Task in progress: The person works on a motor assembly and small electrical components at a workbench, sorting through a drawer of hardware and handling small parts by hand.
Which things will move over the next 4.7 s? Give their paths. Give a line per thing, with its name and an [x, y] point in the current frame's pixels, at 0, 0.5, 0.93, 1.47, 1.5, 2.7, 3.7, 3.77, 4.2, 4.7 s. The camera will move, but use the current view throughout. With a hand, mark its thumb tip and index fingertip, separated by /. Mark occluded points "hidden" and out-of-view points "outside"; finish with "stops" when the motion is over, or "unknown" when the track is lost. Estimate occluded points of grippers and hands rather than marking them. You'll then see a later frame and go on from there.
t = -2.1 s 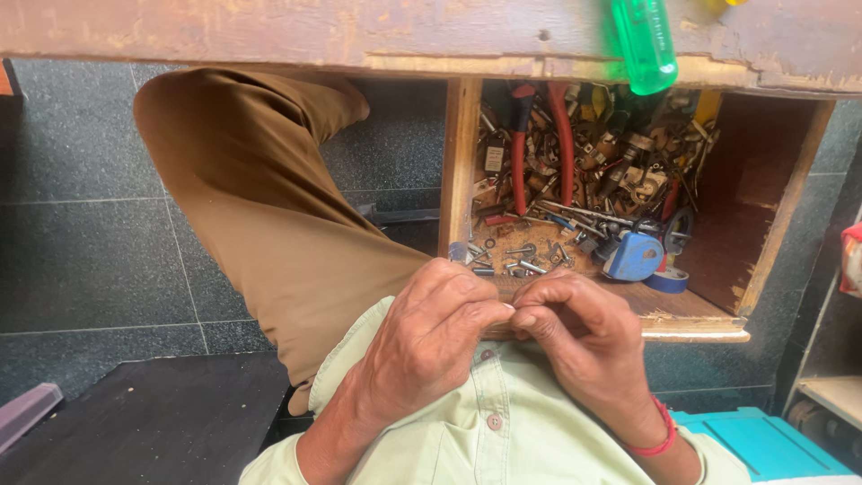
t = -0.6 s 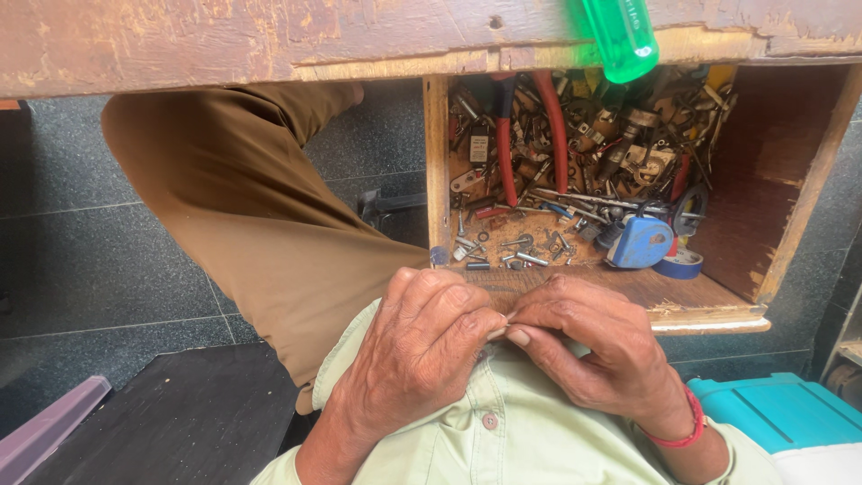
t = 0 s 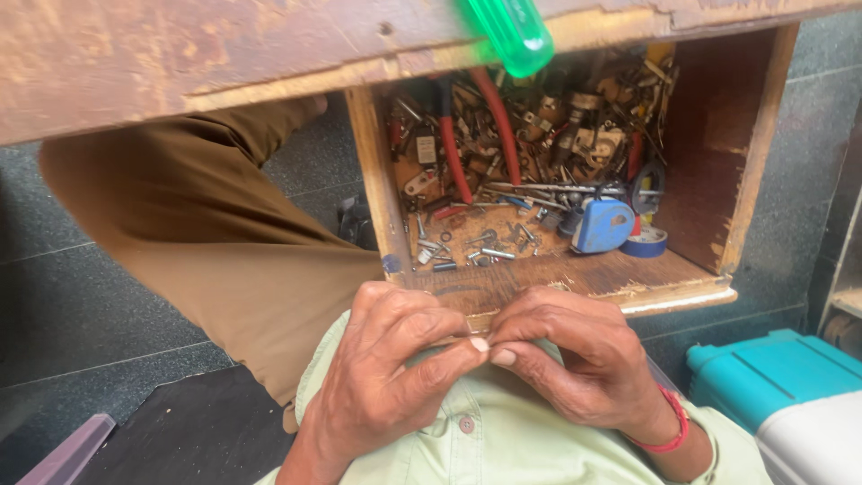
small metal screw: [480, 333] [478, 341] [386, 339] [213, 334] [194, 329] [285, 201] [308, 220] [306, 228] [355, 271] [363, 273]
left hand: [466, 360]/[476, 345] [473, 349]/[460, 341] [437, 360]/[413, 358] [195, 323]/[184, 330] [177, 317]/[165, 324] [291, 202]/[285, 207] [311, 233]/[296, 233] [313, 240]/[297, 240] [359, 279]/[339, 276] [365, 280]/[348, 278]
right hand: [496, 355]/[499, 341] [490, 358]/[496, 342] [461, 359]/[456, 343] [230, 321]/[188, 331] [214, 300]/[173, 317] [529, 218]/[514, 178] [533, 179]/[530, 164] [537, 179]/[539, 166] [523, 203]/[524, 188] [504, 214]/[512, 206]

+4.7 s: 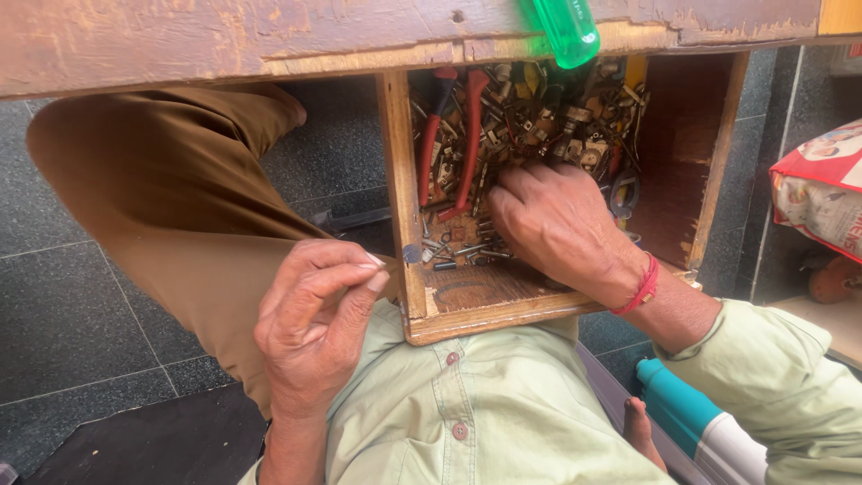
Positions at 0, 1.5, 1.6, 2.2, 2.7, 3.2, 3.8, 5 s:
left hand: [382, 274]/[370, 269] [262, 187]/[246, 174] [261, 186]/[245, 172] [257, 191]/[245, 181] [261, 188]/[249, 181] [54, 220]/[23, 206] [2, 88]/outside [95, 79]/outside
right hand: [503, 219]/[511, 211] outside outside outside outside outside outside [213, 82]/outside

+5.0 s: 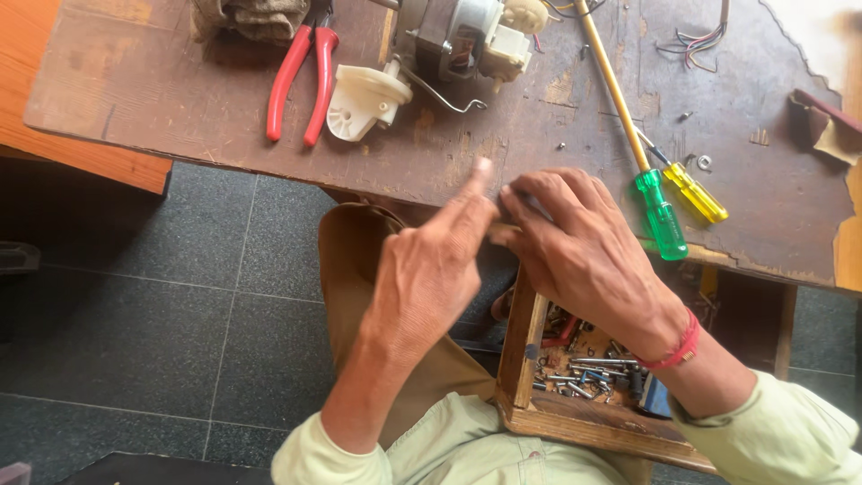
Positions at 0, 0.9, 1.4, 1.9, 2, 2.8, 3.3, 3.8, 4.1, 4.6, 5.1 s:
left hand: [464, 224]/[483, 184] [465, 269]/[465, 260] [470, 265]/[469, 254] [486, 276]/[484, 266] [488, 276]/[486, 265] [445, 273]/[437, 267] [498, 307]/[491, 295] [536, 310]/[535, 302] [552, 309]/[550, 295] [559, 303]/[544, 289] [516, 135]/[520, 113]
right hand: [520, 241]/[509, 195] [579, 266]/[552, 220] [617, 294]/[613, 258] [723, 384]/[705, 348] [733, 361]/[721, 340] [780, 144]/[789, 139] [585, 315]/[594, 292] [597, 341]/[585, 300] [572, 326]/[568, 301] [570, 299]/[567, 277] [544, 105]/[543, 78]

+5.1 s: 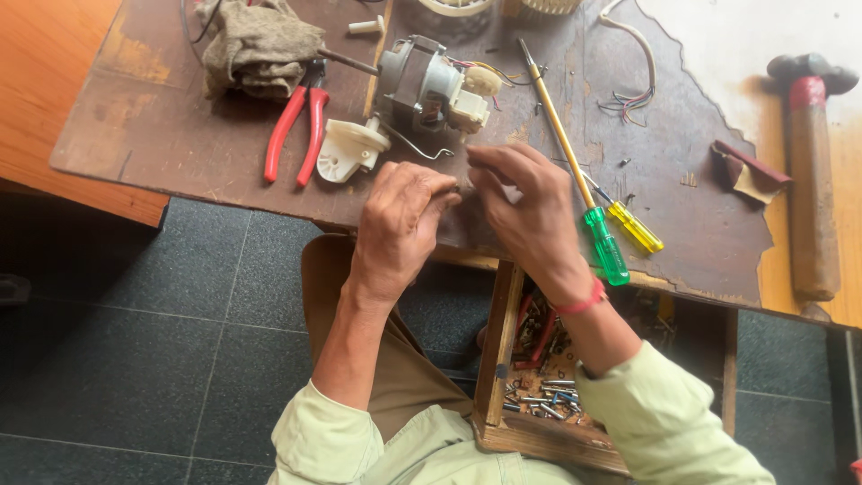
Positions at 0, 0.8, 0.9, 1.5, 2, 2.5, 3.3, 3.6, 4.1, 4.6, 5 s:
left hand: [453, 196]/[451, 179] [445, 176]/[449, 160] [449, 168]/[448, 152] [441, 161]/[437, 154] [442, 164]/[434, 150] [444, 166]/[437, 131] [466, 146]/[474, 125] [478, 145]/[481, 125] [476, 145]/[475, 130] [471, 148]/[472, 134] [473, 155]/[479, 133]
right hand: [474, 172]/[470, 151] [463, 167]/[456, 150] [463, 166]/[457, 148] [459, 164]/[456, 148] [461, 157]/[462, 139] [456, 159]/[460, 139] [483, 146]/[490, 134] [516, 120]/[515, 96] [515, 147]/[499, 131] [495, 154]/[499, 146] [529, 156]/[526, 143]

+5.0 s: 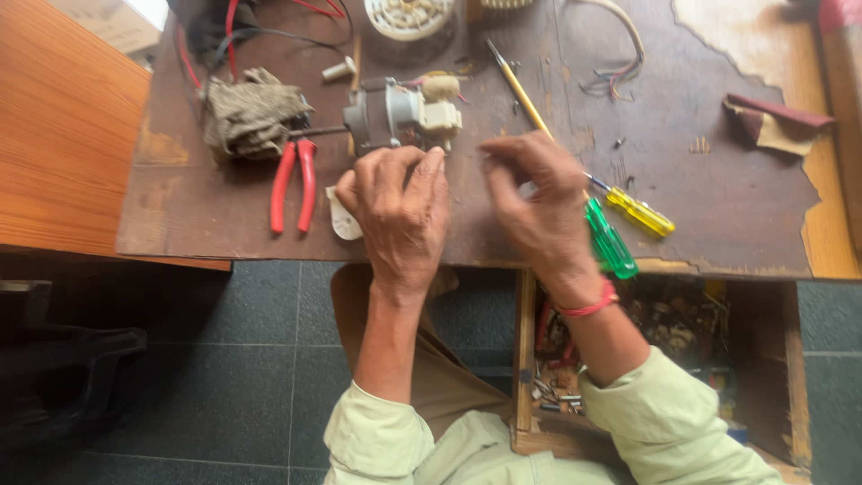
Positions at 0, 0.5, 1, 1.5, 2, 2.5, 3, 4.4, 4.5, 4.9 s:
left hand: [440, 172]/[439, 151] [464, 220]/[468, 214] [553, 364]/[555, 353] [552, 382]/[563, 364] [549, 379]/[559, 365] [547, 385]/[560, 370] [543, 387]/[558, 372] [550, 386]/[560, 367] [548, 388]/[560, 368] [544, 391]/[556, 375]
right hand: [493, 163]/[487, 151] [717, 254]/[723, 251] [653, 385]/[634, 363] [631, 368]/[626, 359] [632, 374]/[629, 359] [637, 367]/[629, 350] [656, 356]/[645, 345] [640, 354]/[628, 339] [636, 355]/[629, 341] [619, 370]/[616, 360]

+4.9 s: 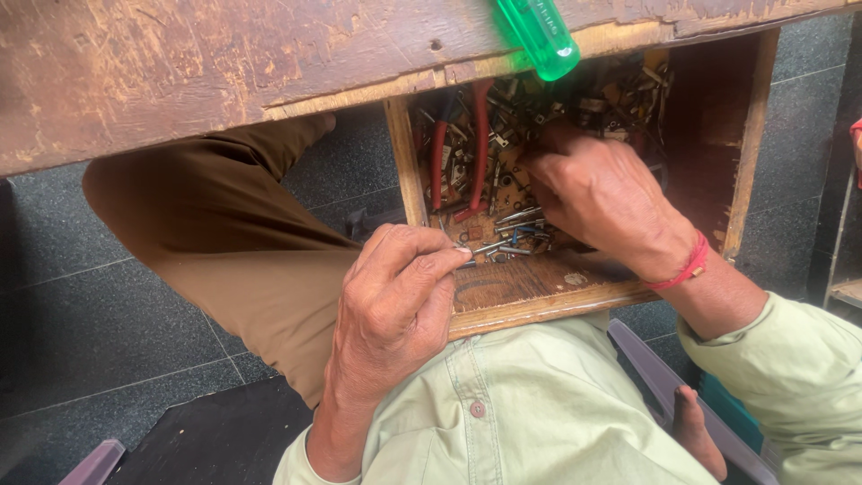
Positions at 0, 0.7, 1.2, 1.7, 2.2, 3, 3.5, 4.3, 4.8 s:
small metal screw: hidden hidden hidden [438, 238] hidden hidden [466, 261] [462, 263] [479, 257]
left hand: [445, 270]/[458, 252] [444, 267]/[455, 246] [448, 261]/[456, 242] [435, 256]/[433, 220] [443, 265]/[445, 237] [449, 264]/[460, 237] [458, 275]/[459, 251] [456, 278]/[465, 276] [458, 262]/[470, 260]
right hand: [545, 192]/[541, 179] [543, 192]/[541, 186] [579, 198]/[564, 167] [550, 185]/[539, 174] [551, 191]/[539, 171] [518, 241]/[518, 231] [485, 261]/[494, 252] [478, 278]/[475, 257] [497, 272]/[497, 248]

